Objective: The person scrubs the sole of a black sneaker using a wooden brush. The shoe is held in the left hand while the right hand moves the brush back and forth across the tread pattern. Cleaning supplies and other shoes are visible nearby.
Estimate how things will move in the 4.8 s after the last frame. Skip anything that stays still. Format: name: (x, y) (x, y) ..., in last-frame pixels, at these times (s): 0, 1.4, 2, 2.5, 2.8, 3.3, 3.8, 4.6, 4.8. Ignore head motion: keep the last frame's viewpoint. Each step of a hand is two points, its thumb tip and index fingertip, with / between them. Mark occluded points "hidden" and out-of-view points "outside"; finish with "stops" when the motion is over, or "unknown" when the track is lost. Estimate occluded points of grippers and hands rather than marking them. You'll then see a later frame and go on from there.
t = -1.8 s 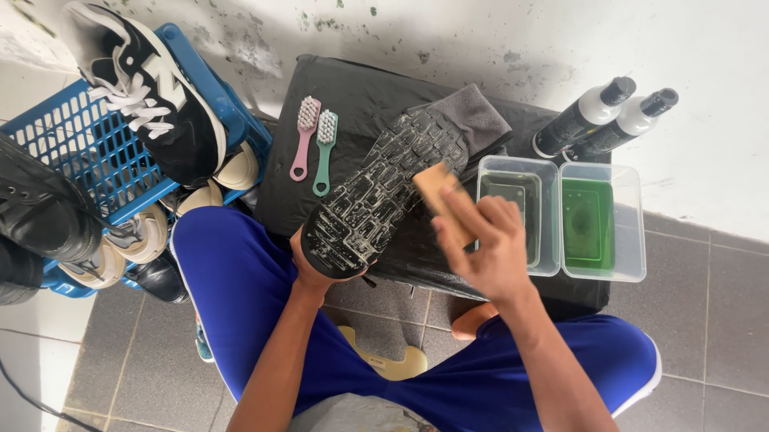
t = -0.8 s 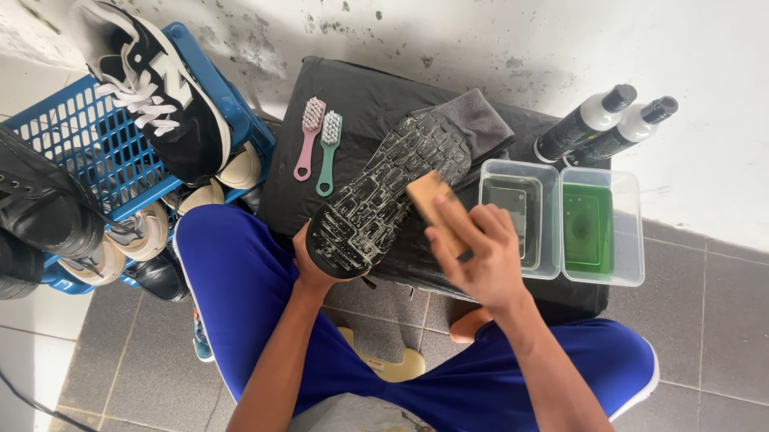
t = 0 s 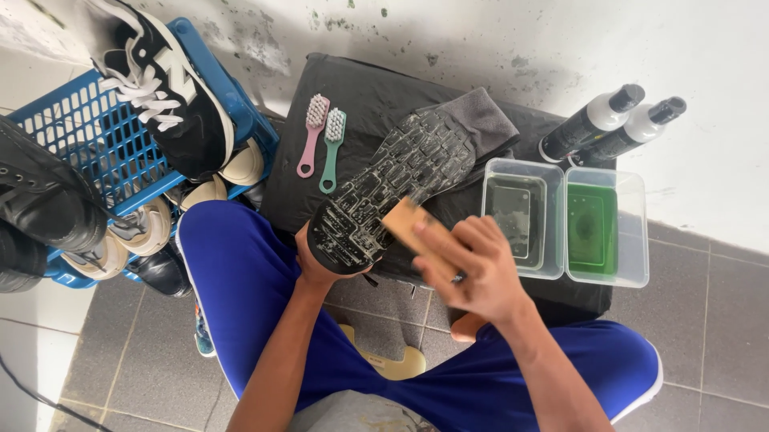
wooden scrub brush: (422, 238) (439, 224) (434, 233) (434, 226) (441, 222) (418, 238) (442, 214) (425, 233) (448, 208)
left hand: (372, 227)/(344, 250) (379, 247)/(348, 229) (381, 230)/(352, 251) (379, 231)/(352, 244) (377, 235)/(351, 244) (378, 234)/(361, 217) (379, 230)/(357, 195) stops
right hand: (422, 254)/(413, 224) (429, 245)/(427, 214) (429, 251)/(424, 218) (424, 246)/(422, 215) (426, 243)/(425, 213) (416, 256)/(411, 226) (428, 234)/(431, 205) (418, 247)/(416, 216) (436, 227)/(438, 197)

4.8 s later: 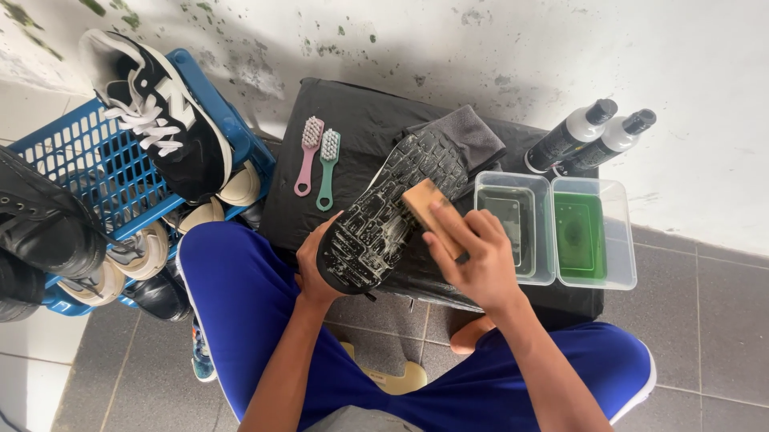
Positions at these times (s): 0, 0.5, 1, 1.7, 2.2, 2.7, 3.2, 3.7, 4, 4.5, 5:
wooden scrub brush: (436, 220) (404, 249) (416, 230) (419, 224) (410, 232) (432, 209) (417, 223) (415, 220) (401, 234) (393, 240) (387, 250)
right hand: (426, 238)/(426, 210) (401, 263)/(398, 233) (406, 252)/(405, 221) (411, 246)/(410, 214) (408, 250)/(405, 218) (425, 227)/(426, 200) (412, 243)/(412, 212) (410, 239)/(408, 207) (398, 254)/(396, 222) (385, 264)/(385, 232) (384, 271)/(380, 242)

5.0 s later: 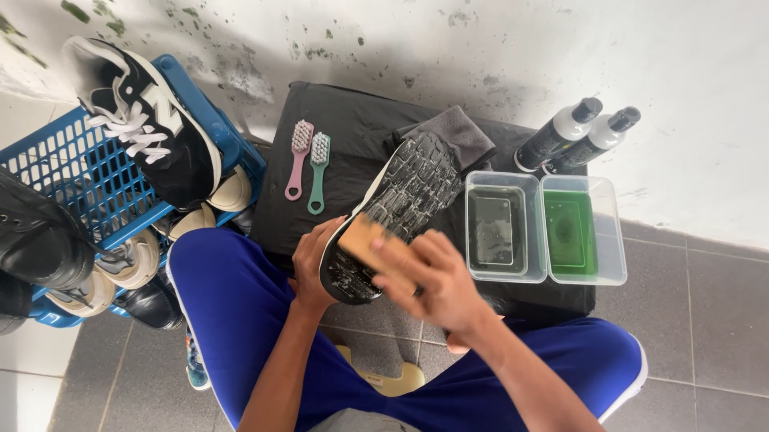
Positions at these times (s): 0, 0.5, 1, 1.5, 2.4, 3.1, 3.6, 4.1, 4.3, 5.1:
black sneaker with soapy sole: (388, 217) (389, 218) (387, 224) (383, 218) (394, 232) (391, 234) stops
wooden scrub brush: (379, 252) (417, 214) (464, 180) (452, 180) (480, 156) (460, 165) (456, 166) (461, 161) (450, 174) (449, 170)
left hand: (367, 260)/(345, 216) (374, 266)/(346, 217) (344, 300)/(348, 213) (392, 136)/(398, 134) (409, 175)/(426, 156) (392, 148)/(421, 150) (407, 154)/(425, 156) (403, 166)/(425, 152) (402, 168)/(424, 149) (397, 173)/(420, 149)
right hand: (377, 273)/(372, 244) (413, 236)/(409, 206) (452, 192)/(456, 163) (444, 192)/(448, 164) (466, 172)/(493, 139) (449, 177)/(473, 144) (449, 180)/(467, 148) (450, 182)/(468, 149) (444, 189)/(462, 155) (442, 188)/(458, 153)

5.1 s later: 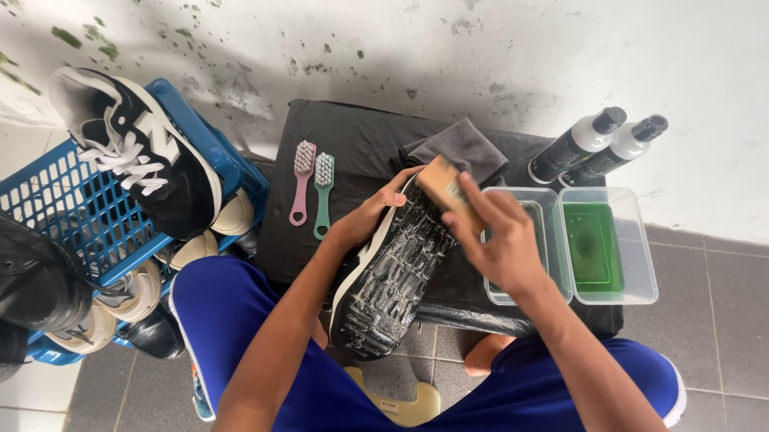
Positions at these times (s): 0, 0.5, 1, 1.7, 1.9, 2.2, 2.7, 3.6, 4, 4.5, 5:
wooden scrub brush: (453, 196) (445, 212) (438, 214) (457, 202) (449, 207) (460, 199) (457, 194) (470, 194) (471, 203) (466, 204) (449, 217)
right hand: (446, 215)/(462, 177) (439, 235)/(452, 197) (434, 236)/(447, 198) (449, 224)/(461, 189) (450, 224)/(460, 188) (454, 213)/(468, 179) (450, 213)/(466, 176) (458, 210)/(476, 173) (459, 216)/(475, 179) (461, 218)/(471, 184) (446, 232)/(454, 199)

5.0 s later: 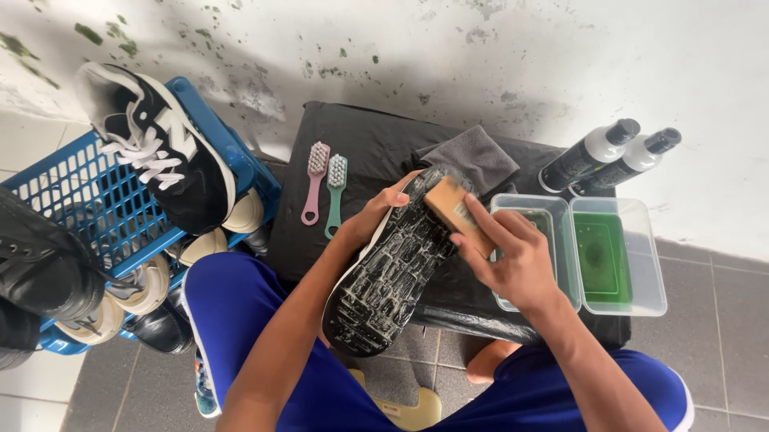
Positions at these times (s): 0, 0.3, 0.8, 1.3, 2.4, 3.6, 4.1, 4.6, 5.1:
wooden scrub brush: (461, 217) (453, 224) (466, 205) (448, 224) (492, 191) (487, 193) (497, 191) (492, 204) (491, 210)
right hand: (458, 232)/(467, 200) (451, 239)/(459, 205) (456, 227)/(466, 193) (445, 238)/(454, 203) (479, 207)/(491, 176) (473, 210)/(486, 179) (486, 209)/(497, 180) (488, 216)/(495, 187) (488, 224)/(494, 192)

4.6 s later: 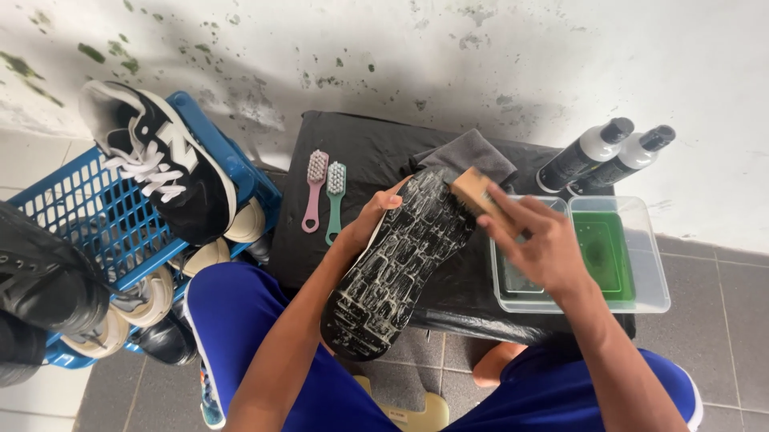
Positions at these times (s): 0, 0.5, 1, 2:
wooden scrub brush: (487, 204) (486, 210) (500, 198) (503, 206)
left hand: (395, 195)/(423, 172) (405, 195)/(437, 177) (379, 200)/(403, 186) (387, 199)/(417, 195)
right hand: (484, 216)/(489, 187) (484, 224)/(489, 192) (491, 217)/(498, 185) (500, 221)/(507, 188)

